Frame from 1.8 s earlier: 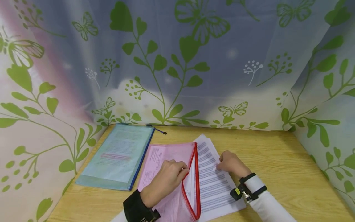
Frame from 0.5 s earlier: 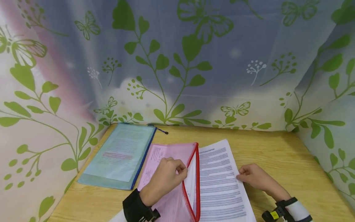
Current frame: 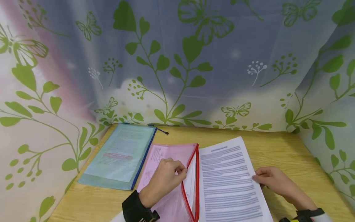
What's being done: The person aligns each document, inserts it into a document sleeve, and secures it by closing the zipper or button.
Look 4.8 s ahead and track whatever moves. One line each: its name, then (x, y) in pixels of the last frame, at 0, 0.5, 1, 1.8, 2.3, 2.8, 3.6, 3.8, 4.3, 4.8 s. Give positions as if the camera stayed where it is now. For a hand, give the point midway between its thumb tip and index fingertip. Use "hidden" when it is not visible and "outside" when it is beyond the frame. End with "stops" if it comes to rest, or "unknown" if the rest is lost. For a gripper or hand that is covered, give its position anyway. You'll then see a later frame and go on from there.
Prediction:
white printed paper document: (229, 181) (237, 179) (236, 183) (230, 179) (228, 177) (226, 178) (223, 179) (222, 181) (224, 181) (221, 180)
right hand: (248, 174) (258, 173) (258, 176) (250, 173) (246, 172) (245, 172) (243, 173) stops

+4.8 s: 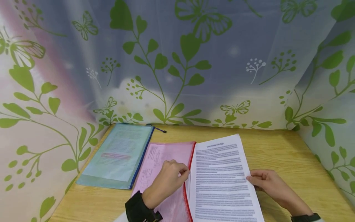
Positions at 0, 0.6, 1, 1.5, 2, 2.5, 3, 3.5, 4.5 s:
white printed paper document: (221, 178) (217, 180) (215, 182) (214, 184) (216, 180) (216, 178) (212, 180) (210, 180) (213, 178)
right hand: (241, 173) (237, 173) (234, 175) (234, 180) (232, 173) (232, 170) (229, 173) (230, 176) (231, 168)

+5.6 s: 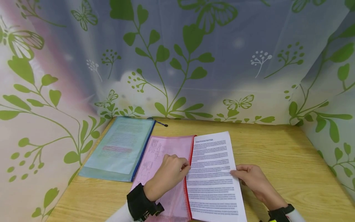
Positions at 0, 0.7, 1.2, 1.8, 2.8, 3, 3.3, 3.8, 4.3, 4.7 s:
white printed paper document: (209, 175) (206, 174) (203, 173) (201, 172) (204, 169) (204, 174) (203, 179) (208, 179) (204, 177) (198, 176)
left hand: (188, 165) (188, 164) (188, 164) (187, 160) (187, 156) (188, 164) (184, 172) (188, 170) (191, 170) (192, 171)
right hand: (228, 167) (224, 167) (221, 167) (219, 165) (222, 161) (222, 167) (223, 174) (228, 178) (225, 173) (219, 171)

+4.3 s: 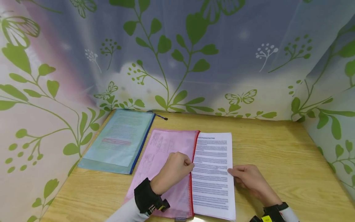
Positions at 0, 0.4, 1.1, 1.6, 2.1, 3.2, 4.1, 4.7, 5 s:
white printed paper document: (204, 171) (198, 171) (195, 170) (194, 170) (192, 170) (189, 169) stops
right hand: (225, 168) (219, 166) (216, 164) (215, 165) (214, 164) (211, 162) stops

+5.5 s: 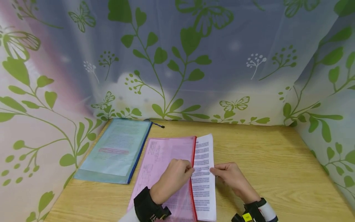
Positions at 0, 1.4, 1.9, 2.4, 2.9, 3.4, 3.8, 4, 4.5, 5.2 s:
white printed paper document: (186, 175) (180, 175) (179, 176) (178, 176) (175, 177) (172, 177) stops
right hand: (208, 166) (203, 166) (202, 166) (201, 167) (198, 167) (195, 167) stops

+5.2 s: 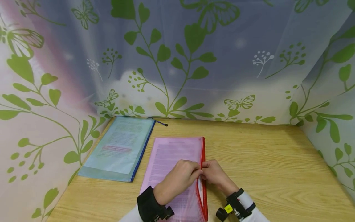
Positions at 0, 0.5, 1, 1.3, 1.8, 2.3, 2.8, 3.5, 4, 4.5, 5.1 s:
left hand: (200, 170) (199, 169) (197, 169) (193, 169) (186, 164) (190, 155) (196, 139) (196, 142) stops
right hand: (197, 168) (198, 168) (204, 168) (213, 165) (221, 161) (220, 162) (217, 161) (216, 160) (216, 159) (217, 156) (212, 145)

